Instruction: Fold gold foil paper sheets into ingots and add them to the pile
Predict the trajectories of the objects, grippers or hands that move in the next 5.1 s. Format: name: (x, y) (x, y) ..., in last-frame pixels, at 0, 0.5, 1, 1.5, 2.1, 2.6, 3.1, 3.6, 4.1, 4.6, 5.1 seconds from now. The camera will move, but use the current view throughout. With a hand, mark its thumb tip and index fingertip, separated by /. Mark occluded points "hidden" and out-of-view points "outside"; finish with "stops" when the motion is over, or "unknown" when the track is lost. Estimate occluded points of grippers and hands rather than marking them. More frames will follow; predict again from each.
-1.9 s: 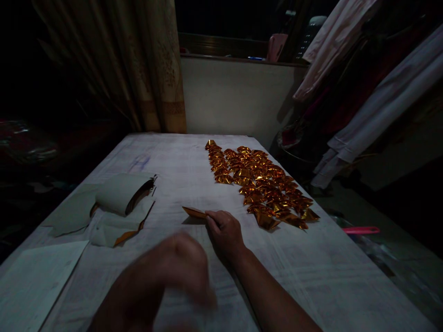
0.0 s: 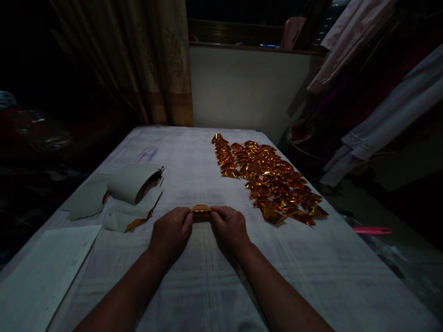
gold foil ingot: (201, 210) (200, 214) (206, 216) (202, 215) (218, 199) (231, 183) stops
left hand: (190, 214)/(192, 217) (191, 215)/(190, 222) (196, 219)/(194, 226) (193, 216)/(192, 224) (195, 212)/(187, 226) (192, 210)/(186, 225) (192, 210)/(185, 225) (192, 211)/(185, 226) (153, 198)/(151, 204) (139, 189)/(129, 181) (139, 191)/(139, 190)
right hand: (213, 213)/(206, 209) (210, 214)/(202, 212) (215, 210)/(210, 211) (213, 211)/(209, 214) (231, 196)/(229, 198) (242, 178)/(242, 182) (227, 196)/(226, 196) (219, 211)/(214, 209) stops

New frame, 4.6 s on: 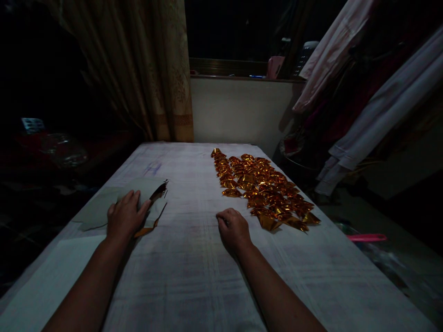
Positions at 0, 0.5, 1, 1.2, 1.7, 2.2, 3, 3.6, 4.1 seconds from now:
gold foil sheet with pale backing: (142, 191) (144, 190) (180, 215) (200, 222) (195, 228) (201, 233) (194, 242) (198, 241) (197, 230)
left hand: (147, 200)/(138, 193) (148, 202)/(147, 201) (175, 207)/(172, 213) (197, 223)/(193, 229) (186, 225)/(186, 219) (188, 242)/(195, 230) (190, 250)/(190, 229) (193, 240)/(191, 244) (188, 230)/(187, 230)
right hand: (221, 218)/(215, 218) (221, 218)/(215, 218) (223, 216)/(217, 211) (225, 217)/(218, 207) (214, 225)/(211, 228) (209, 227)/(212, 225) (199, 268)/(195, 233) (210, 241)/(210, 250) (205, 221)/(202, 220)

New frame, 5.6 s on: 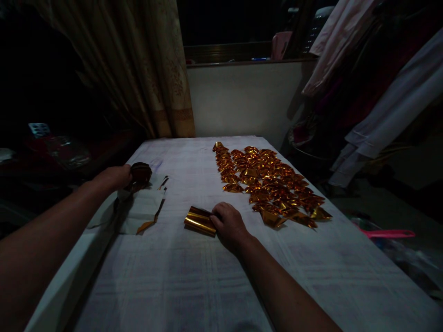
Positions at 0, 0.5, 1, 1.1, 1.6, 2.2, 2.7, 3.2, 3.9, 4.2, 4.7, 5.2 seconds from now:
gold foil sheet with pale backing: (201, 221) (200, 221) (200, 220) (201, 221) (201, 222) (201, 221) (200, 221) (200, 220) (205, 209) (204, 208) (199, 236) (203, 239)
curled stack of foil paper: (138, 175) (144, 191) (146, 189) (143, 192) stops
creased loose foil paper: (141, 212) (141, 212) (144, 217) (144, 215) (149, 219) (149, 218) (146, 221) (140, 211) (152, 215) (142, 219) stops
left hand: (136, 174)/(130, 174) (159, 201)/(150, 198) (153, 202)/(150, 194) (150, 201)/(148, 194) (157, 205)/(152, 191) (155, 211)/(152, 184) (162, 215)/(155, 185) (142, 204)/(148, 188) (150, 202)/(148, 191) (156, 205)/(153, 191) (195, 232)/(194, 220) (195, 231)/(192, 230)
right hand: (213, 216)/(213, 219) (213, 216)/(212, 218) (213, 216)/(212, 218) (213, 216)/(213, 218) (213, 216)/(213, 219) (213, 216)/(213, 218) (213, 216)/(213, 219) (214, 216)/(212, 218) (215, 210)/(213, 212) (216, 211)/(212, 211) (212, 235)/(210, 233) (214, 230)/(214, 234)

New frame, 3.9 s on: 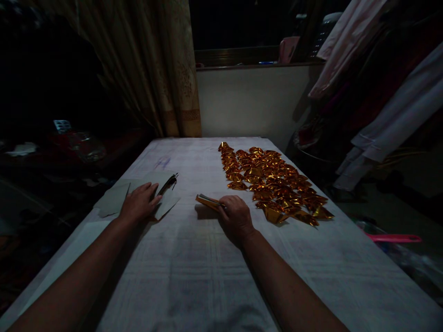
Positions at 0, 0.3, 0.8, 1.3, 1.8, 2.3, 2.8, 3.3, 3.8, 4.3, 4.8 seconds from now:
gold foil sheet with pale backing: (210, 204) (210, 202) (205, 227) (208, 231) (207, 231) (208, 231) stops
creased loose foil paper: (161, 207) (151, 210) stops
left hand: (159, 195)/(157, 186) (165, 197)/(162, 185) (201, 223)/(200, 213) (201, 222)/(198, 222) (199, 221)/(195, 229) (198, 220)/(197, 222) (199, 222)/(198, 229) (199, 223)/(198, 226) (199, 224)/(204, 223) (202, 227)/(205, 224) (202, 227)/(205, 225)
right hand: (220, 205)/(218, 207) (221, 206)/(217, 206) (217, 227)/(215, 225) (219, 222)/(219, 227) (218, 224)/(217, 226) (220, 223)/(219, 224) (222, 220)/(221, 223) (223, 221)/(220, 223) (223, 221)/(221, 221) (218, 217)/(213, 217) (212, 237)/(211, 238)

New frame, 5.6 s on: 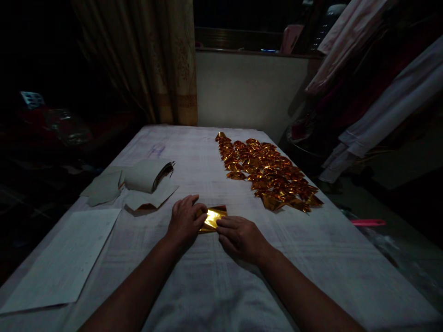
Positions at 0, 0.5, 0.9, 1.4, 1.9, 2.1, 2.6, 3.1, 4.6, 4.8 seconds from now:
gold foil sheet with pale backing: (211, 219) (213, 218) (212, 219) (212, 216) (212, 219) (210, 220) (210, 219) (210, 219) (212, 203) (212, 204)
left hand: (203, 215)/(206, 212) (203, 214)/(205, 212) (203, 214)/(205, 212) (216, 224)/(207, 214) (208, 229)/(205, 213) (203, 230)/(205, 213) (197, 231)/(203, 211) (197, 231)/(203, 212) (205, 225)/(212, 217) (206, 223)/(211, 218)
right hand: (220, 236)/(214, 237) (232, 237)/(226, 238) (219, 214)/(213, 207) (221, 217)/(214, 205) (221, 216)/(215, 205) (221, 216)/(216, 204) (220, 217)/(217, 203) (210, 231)/(216, 202) (209, 235)/(213, 211) (213, 234)/(219, 210)

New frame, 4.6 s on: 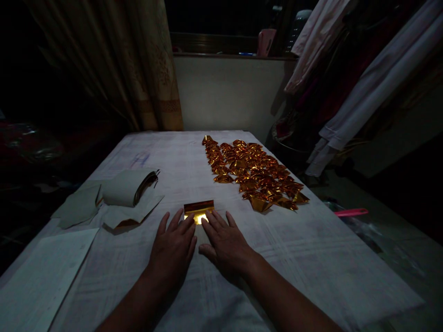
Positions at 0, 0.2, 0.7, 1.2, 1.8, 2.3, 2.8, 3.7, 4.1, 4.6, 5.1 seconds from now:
left hand: (192, 236)/(199, 227) (193, 234)/(199, 227) (193, 231)/(197, 226) (193, 231)/(196, 224) (193, 231)/(196, 224) (194, 231)/(197, 224) (193, 231)/(196, 224) (197, 232)/(200, 223) (204, 241)/(206, 220) (192, 246)/(195, 222) (190, 246)/(194, 222)
right hand: (197, 247)/(201, 219) (202, 245)/(207, 218) (260, 201)/(258, 197) (261, 208)/(258, 210) (263, 204)/(260, 205) (263, 207)/(260, 208) (265, 203)/(259, 203) unknown

